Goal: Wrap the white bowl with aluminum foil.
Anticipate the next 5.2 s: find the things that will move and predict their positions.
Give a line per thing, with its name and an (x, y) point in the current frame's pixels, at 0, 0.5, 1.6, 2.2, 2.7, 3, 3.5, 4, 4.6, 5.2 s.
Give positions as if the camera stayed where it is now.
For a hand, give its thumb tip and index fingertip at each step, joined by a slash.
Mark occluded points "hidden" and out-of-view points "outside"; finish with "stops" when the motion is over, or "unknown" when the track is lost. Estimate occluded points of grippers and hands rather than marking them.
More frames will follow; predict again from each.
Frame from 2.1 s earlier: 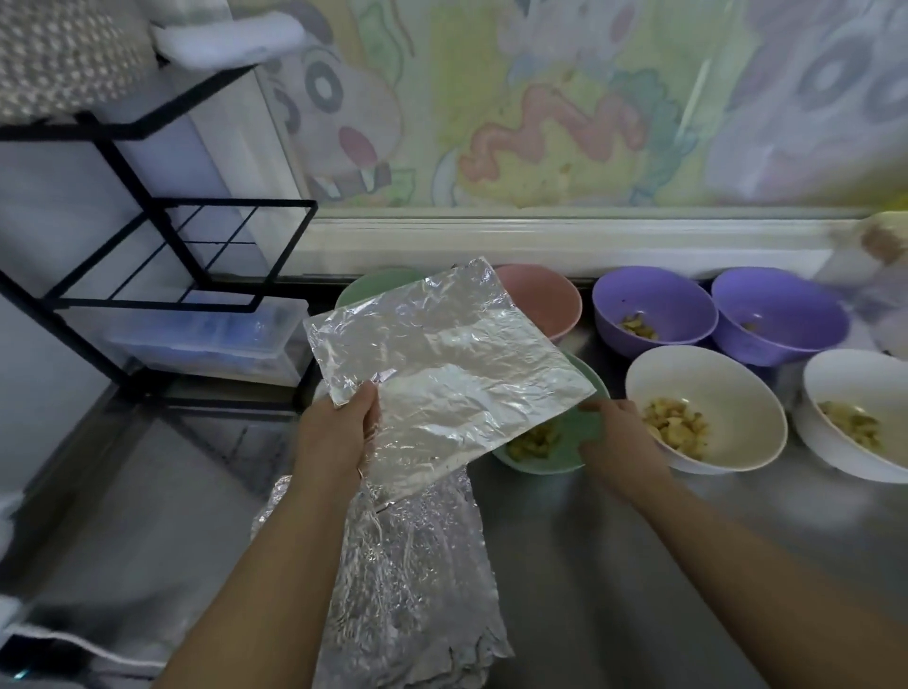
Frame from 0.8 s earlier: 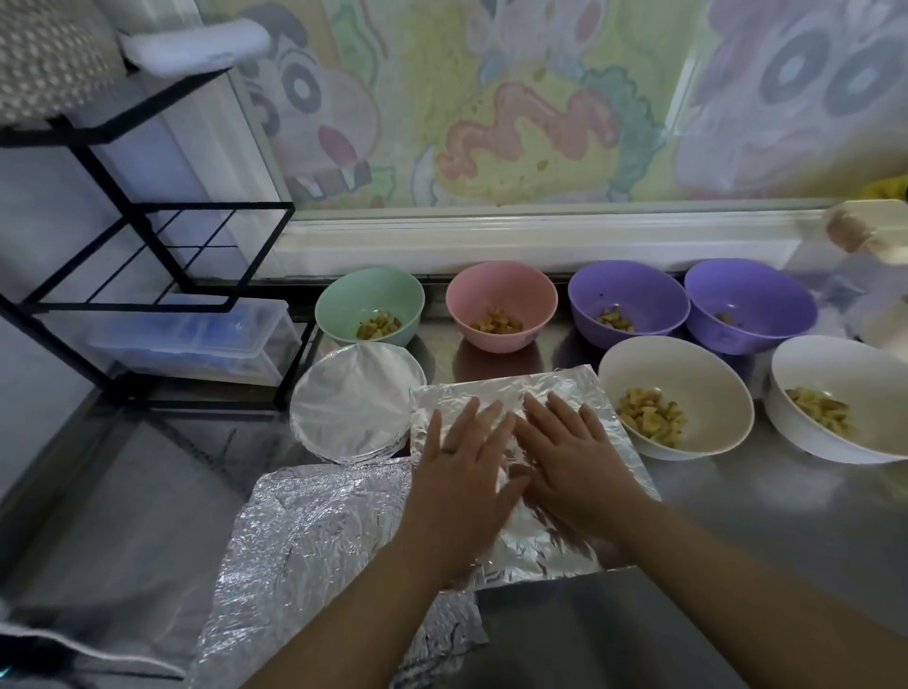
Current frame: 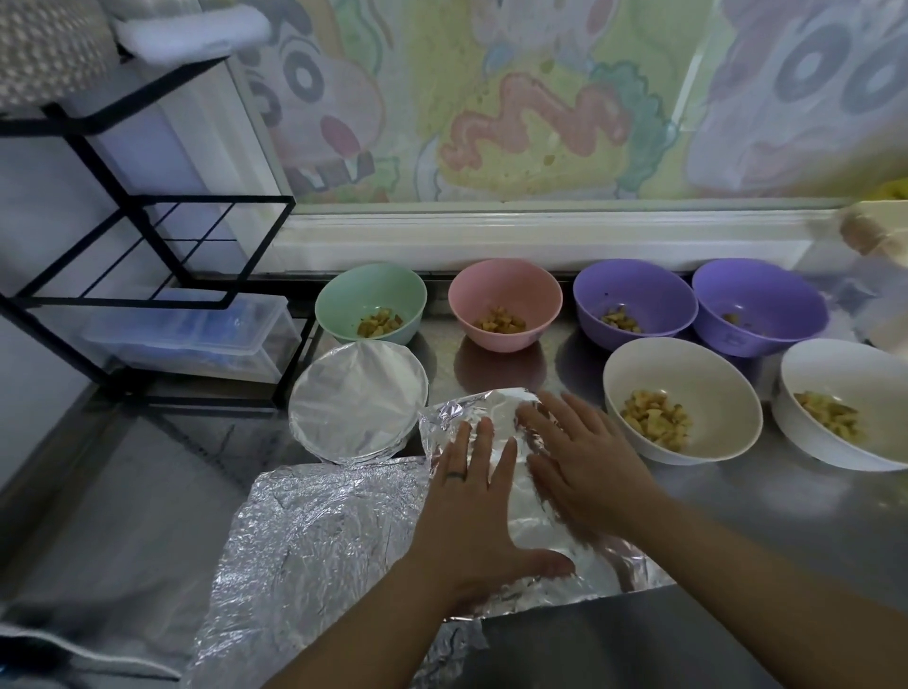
aluminum foil sheet: (531, 500) (544, 506) (545, 511) (543, 503) (545, 499) (548, 492) (546, 488) (531, 479) (544, 479) (524, 486)
left hand: (571, 563)/(511, 432) (576, 568)/(508, 446) (576, 565)/(506, 428) (573, 565)/(507, 433) (542, 468)/(504, 406) (534, 461)/(513, 417) (532, 459)/(506, 418) (533, 455)/(514, 411) (530, 458)/(505, 414) (517, 450)/(517, 420)
right hand: (531, 451)/(525, 406) (514, 405)/(524, 428) (486, 396)/(495, 428) (572, 415)/(582, 449) (573, 426)/(560, 409) (579, 430)/(574, 405) (581, 424)/(556, 434) (548, 440)/(550, 410) (598, 434)/(565, 441) (544, 467)/(551, 434)

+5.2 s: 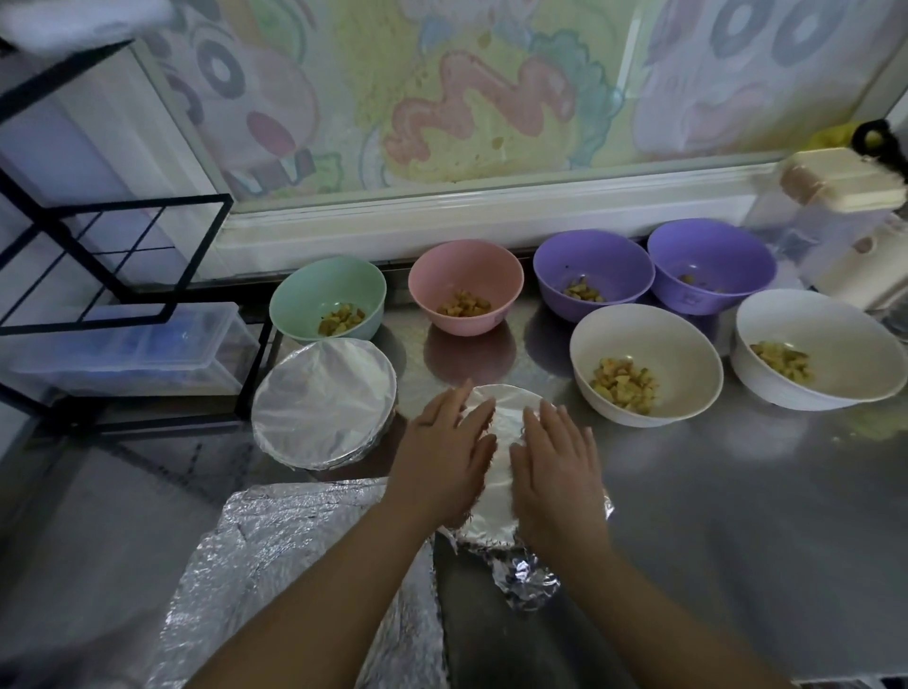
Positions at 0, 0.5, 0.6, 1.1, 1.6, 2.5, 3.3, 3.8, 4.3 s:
aluminum foil sheet: (502, 469) (516, 463) (518, 460) (517, 465) (521, 466) (521, 471) (530, 513) (534, 470) (531, 483)
green bowl with diced food: (502, 469) (508, 464) (510, 461) (517, 469) (521, 472) (521, 474) (530, 503) (534, 470) (531, 483)
left hand: (492, 434)/(490, 403) (489, 437)/(474, 416) (490, 439)/(472, 418) (488, 444)/(456, 419) (454, 417)/(463, 392) (447, 425)/(457, 406) (440, 460)/(447, 436) (438, 384)/(463, 378) (456, 485)/(471, 480)
right hand: (519, 447)/(525, 413) (562, 410)/(534, 404) (554, 403)/(525, 412) (580, 419)/(568, 404) (590, 436)/(581, 411) (510, 392)/(505, 401) (468, 515)/(467, 400) (479, 456)/(527, 356) (478, 522)/(472, 390)

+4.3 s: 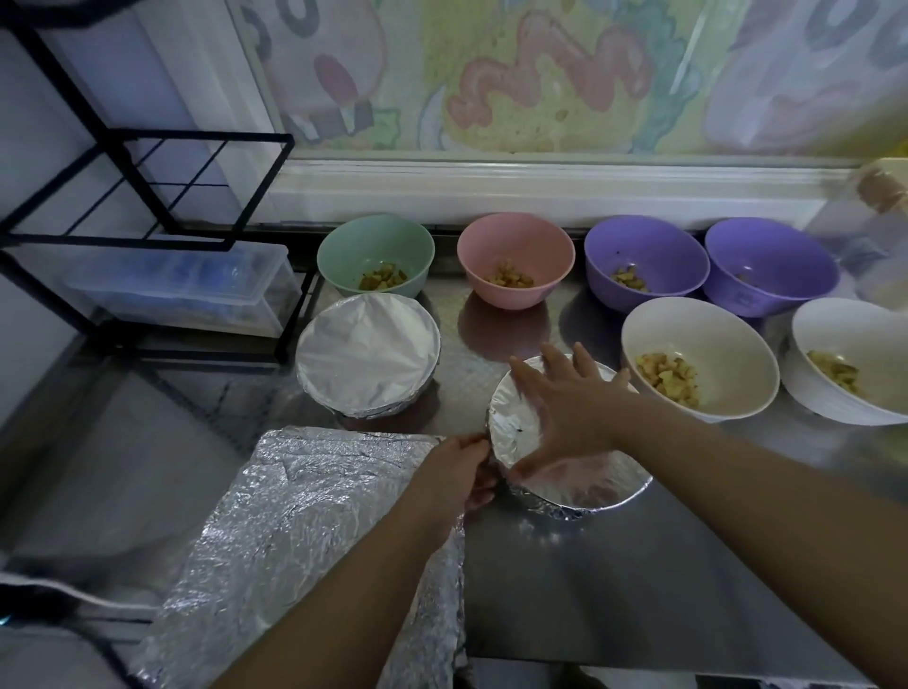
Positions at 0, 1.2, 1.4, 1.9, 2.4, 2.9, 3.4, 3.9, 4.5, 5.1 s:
left hand: (488, 450)/(503, 447) (480, 445)/(489, 445) (479, 447)/(486, 452) (485, 466)/(491, 420) (507, 479)/(513, 434) (487, 509)/(473, 449) (481, 472)/(487, 464) (490, 470)/(486, 449) (503, 395)/(536, 405) (518, 381)/(532, 406)
right hand: (511, 486)/(513, 360) (489, 469)/(519, 352) (491, 468)/(520, 352) (483, 443)/(536, 351) (509, 506)/(496, 366) (514, 506)/(497, 369) stops

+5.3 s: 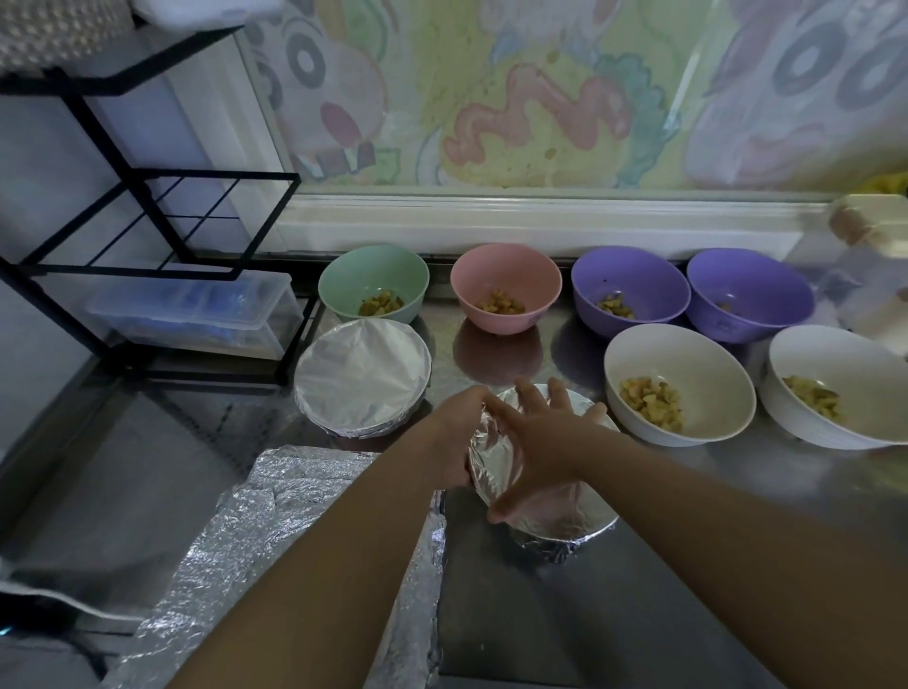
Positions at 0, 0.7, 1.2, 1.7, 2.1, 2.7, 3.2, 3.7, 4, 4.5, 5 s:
left hand: (494, 405)/(523, 427) (487, 375)/(520, 425) (449, 409)/(459, 405) (482, 520)/(488, 503) (504, 533)/(494, 506) (486, 512)/(477, 510) (476, 504)/(499, 494) (430, 423)/(484, 434) (422, 413)/(471, 420) (486, 505)/(487, 460) (482, 506)/(476, 498)
right hand: (494, 524)/(485, 393) (491, 526)/(486, 390) (457, 454)/(526, 371) (469, 503)/(489, 387) (468, 504)/(491, 388) (471, 504)/(488, 388) (460, 497)/(492, 385) (455, 463)/(517, 383) (473, 503)/(495, 380) (469, 510)/(488, 385) (470, 507)/(489, 384)

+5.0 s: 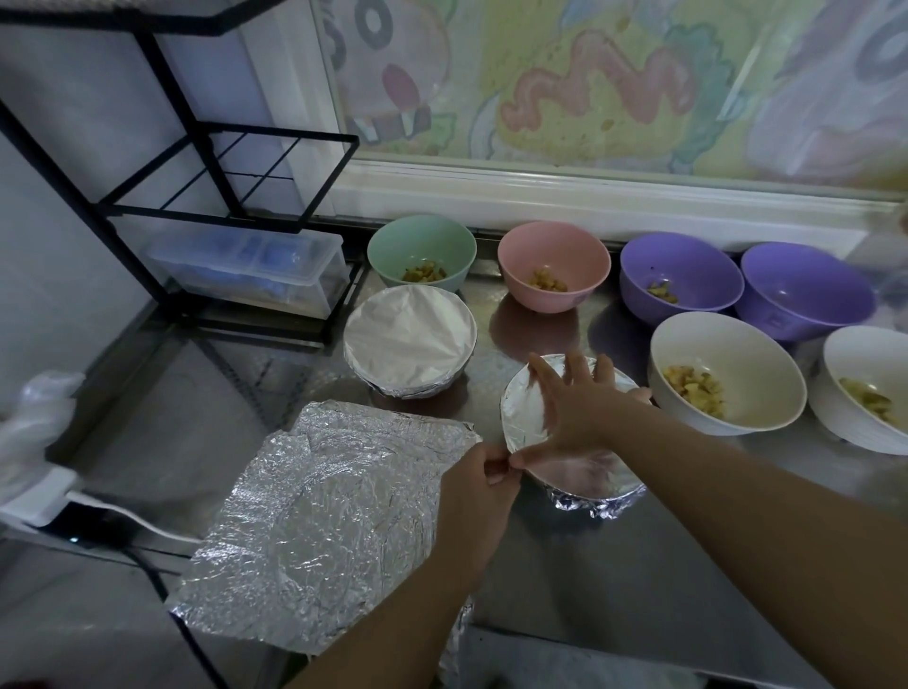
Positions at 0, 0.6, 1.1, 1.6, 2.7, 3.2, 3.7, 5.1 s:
left hand: (519, 472)/(513, 464) (524, 476)/(527, 469) (524, 474)/(525, 463) (524, 458)/(541, 460) (498, 402)/(510, 386) (493, 445)/(492, 424) (512, 457)/(517, 443) (516, 478)/(503, 439)
right hand: (509, 471)/(531, 357) (508, 469)/(532, 357) (506, 468)/(532, 357) (504, 462)/(534, 355) (523, 433)/(547, 334) (514, 472)/(522, 355) (513, 471)/(523, 356) (522, 493)/(525, 365)

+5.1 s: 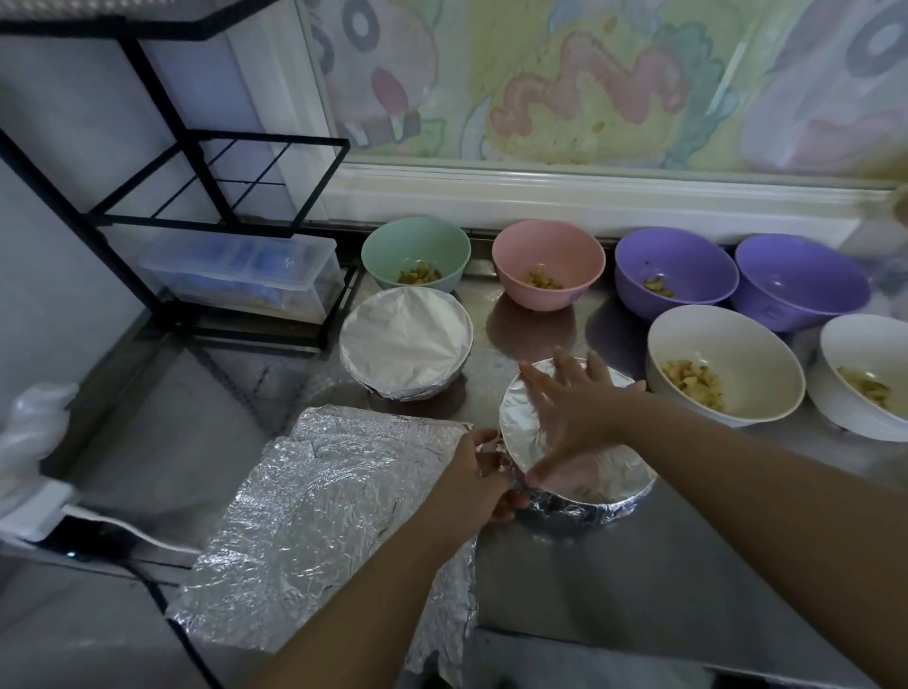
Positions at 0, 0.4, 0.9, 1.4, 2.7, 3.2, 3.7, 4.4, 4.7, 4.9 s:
left hand: (517, 478)/(503, 439) (511, 489)/(507, 461) (503, 470)/(500, 451) (490, 420)/(528, 434) (512, 364)/(546, 406) (477, 427)/(487, 423) (501, 476)/(499, 459) (505, 481)/(498, 461) (509, 470)/(501, 448) (506, 467)/(500, 444)
right hand: (523, 493)/(523, 364) (528, 492)/(523, 367) (526, 492)/(524, 366) (524, 493)/(523, 366) (501, 476)/(531, 362) stops

